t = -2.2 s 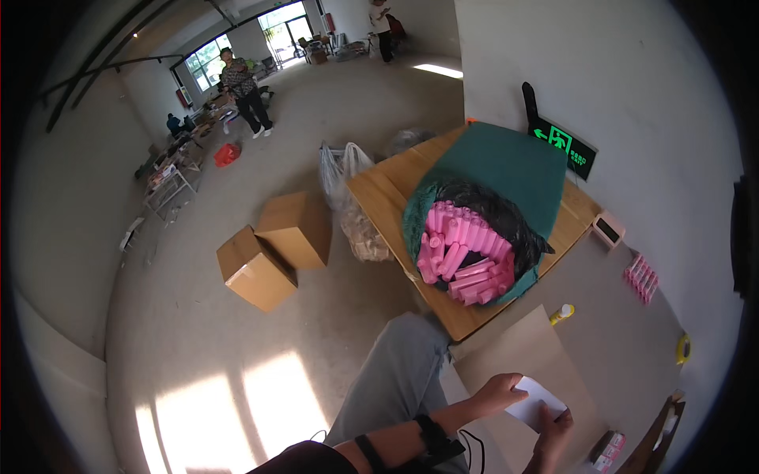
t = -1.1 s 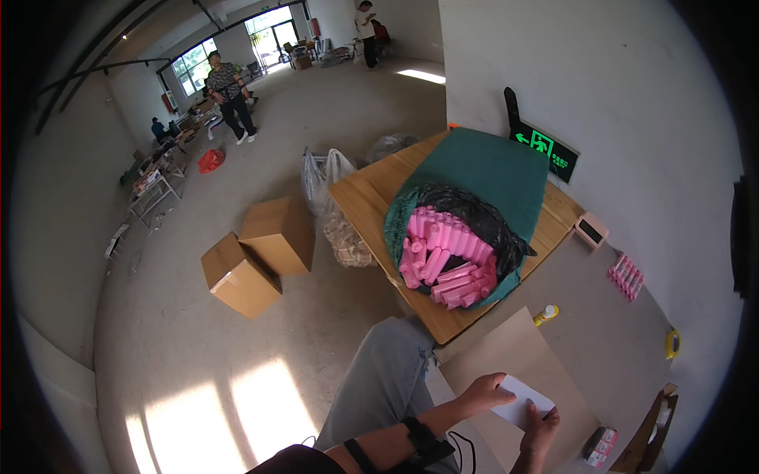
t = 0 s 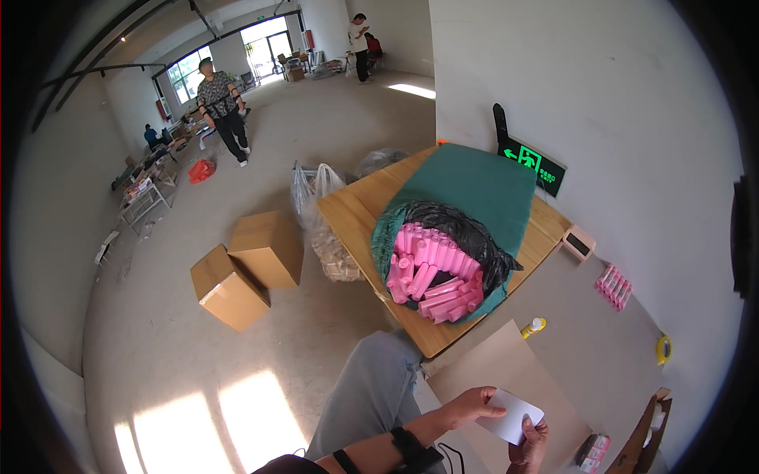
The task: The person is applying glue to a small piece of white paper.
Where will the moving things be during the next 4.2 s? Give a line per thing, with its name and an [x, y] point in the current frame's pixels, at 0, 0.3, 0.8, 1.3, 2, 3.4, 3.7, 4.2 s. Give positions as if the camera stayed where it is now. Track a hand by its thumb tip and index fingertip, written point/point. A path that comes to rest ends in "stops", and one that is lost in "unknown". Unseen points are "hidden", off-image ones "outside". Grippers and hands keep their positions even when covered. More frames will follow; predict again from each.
stack of white paper labels: [511, 416] [511, 414] [511, 416] [511, 415] [477, 347] [490, 404] [529, 413] [528, 426]
left hand: [504, 408]/[506, 403] [503, 410]/[502, 403] [502, 407]/[499, 404] [497, 410]/[499, 399] [473, 351]/[472, 338] [450, 399]/[451, 392] [337, 383]/[335, 386] outside/[327, 470]
right hand: [527, 418]/[528, 411] [522, 415]/[525, 411] [525, 418]/[528, 411] [518, 419]/[526, 413] [527, 417]/[525, 419] [507, 404]/[509, 400] [539, 416]/[540, 411] [538, 428]/[541, 425]

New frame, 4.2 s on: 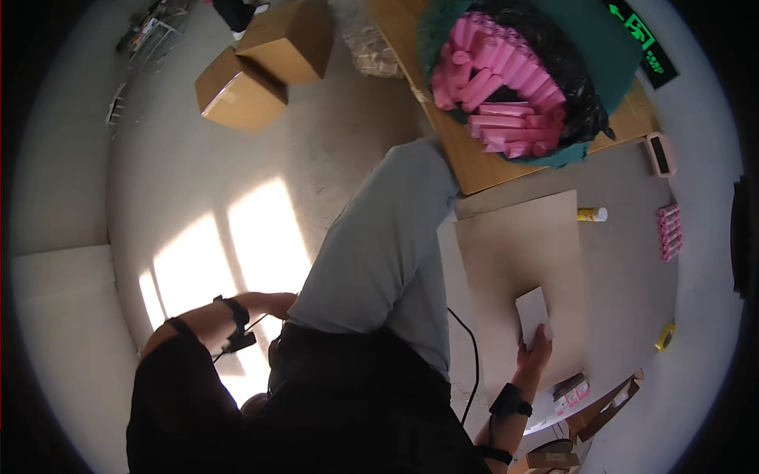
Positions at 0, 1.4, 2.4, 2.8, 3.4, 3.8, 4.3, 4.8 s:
stack of white paper labels: [534, 318] [508, 334] [472, 313] [554, 455] [549, 360] [533, 314] [523, 301] [527, 315]
left hand: [307, 323]/[319, 303] [296, 277]/[313, 263] [246, 289]/[262, 290] [235, 293]/[249, 297] [296, 198]/[303, 206] [535, 293]/[551, 273] [517, 290]/[527, 285] [529, 303]/[530, 295]
right hand: [542, 327]/[545, 323] [516, 341]/[513, 330] [488, 329]/[482, 304] [545, 463]/[547, 456] [551, 373]/[553, 367] [536, 330]/[533, 322] [519, 311]/[525, 308] [536, 328]/[539, 318]

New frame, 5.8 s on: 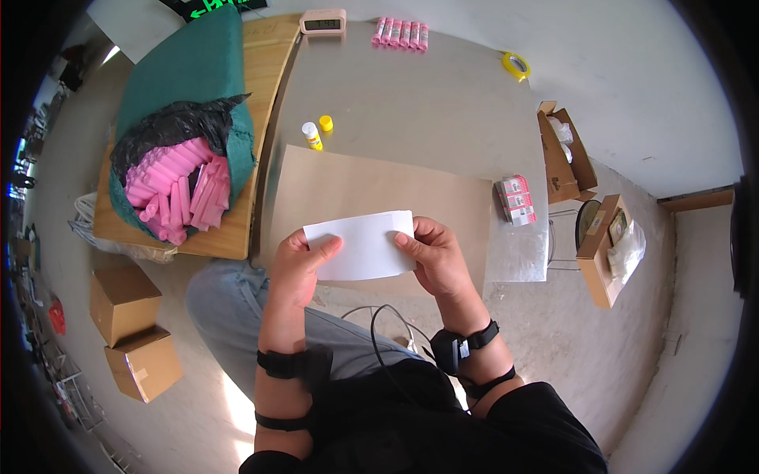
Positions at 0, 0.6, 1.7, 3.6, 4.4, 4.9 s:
stack of white paper labels: [361, 245] [356, 251] [354, 253] [345, 226] [352, 225] [364, 227]
small bunch of pink printed labels: hidden hidden hidden [458, 214] [519, 201] [518, 201]
right hand: [400, 232]/[392, 228] [399, 239]/[387, 236] [401, 236]/[384, 234] [440, 241]/[446, 224] [481, 197]/[492, 185] [377, 229]/[378, 222]

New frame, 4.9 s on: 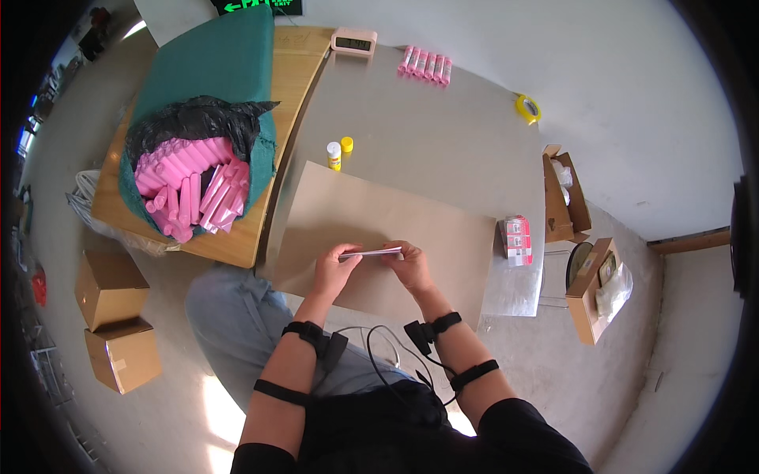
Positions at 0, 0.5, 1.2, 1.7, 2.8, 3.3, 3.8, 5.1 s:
stack of white paper labels: [371, 252] [370, 257] [370, 256] [372, 267] [377, 267] [381, 271] [387, 283] [389, 273]
left hand: [360, 257]/[359, 248] [359, 260]/[358, 253] [359, 261]/[355, 252] [355, 263]/[356, 250] [359, 270]/[351, 262] [363, 283]/[359, 279] [379, 277]/[372, 283] [383, 274]/[381, 264]
right hand: [383, 256]/[385, 249] [383, 261]/[384, 254] [391, 254]/[391, 250] [392, 252]/[393, 255] [393, 255]/[391, 255] [394, 260]/[393, 257] [402, 260]/[404, 266] [415, 239]/[407, 244]

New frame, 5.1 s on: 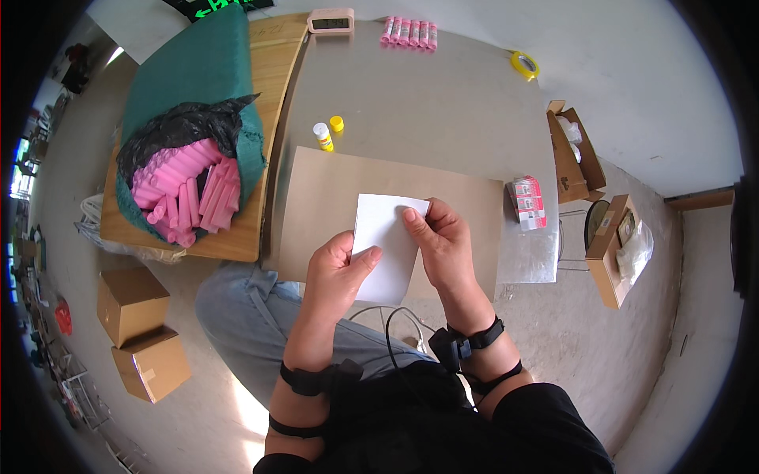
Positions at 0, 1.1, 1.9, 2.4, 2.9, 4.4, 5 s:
stack of white paper labels: [387, 249] [378, 249] [384, 244] [368, 233] [361, 240] [359, 251] [356, 247]
left hand: [380, 251]/[379, 240] [369, 239]/[372, 228] [374, 237]/[375, 230] [354, 225]/[357, 215] [338, 218]/[348, 217] [329, 226]/[343, 222] [326, 219]/[338, 215]
right hand: [408, 210]/[402, 216] [399, 217]/[396, 222] [411, 206]/[405, 216] [383, 237]/[387, 239] [379, 242]/[380, 241] [376, 240]/[378, 246] [374, 238]/[373, 241]

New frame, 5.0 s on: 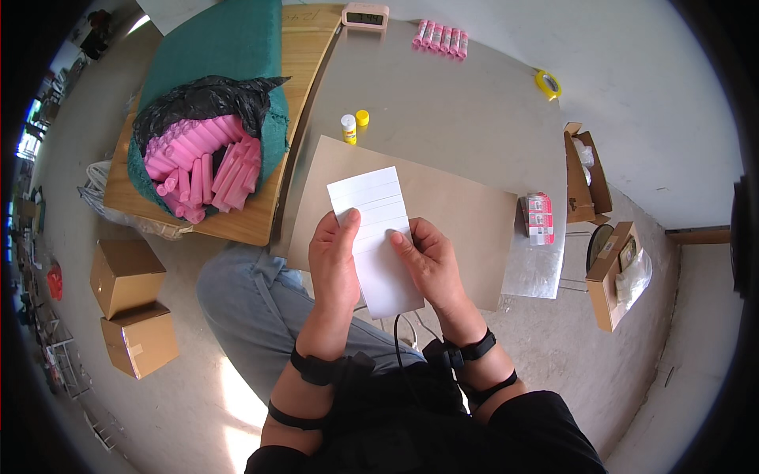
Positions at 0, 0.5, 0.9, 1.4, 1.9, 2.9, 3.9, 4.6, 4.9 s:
right hand: [395, 234]/[393, 238] [398, 240]/[400, 238] [397, 242]/[399, 238] [397, 242]/[395, 238] [394, 246]/[395, 240] [396, 243]/[394, 240] [404, 233]/[403, 234] stops

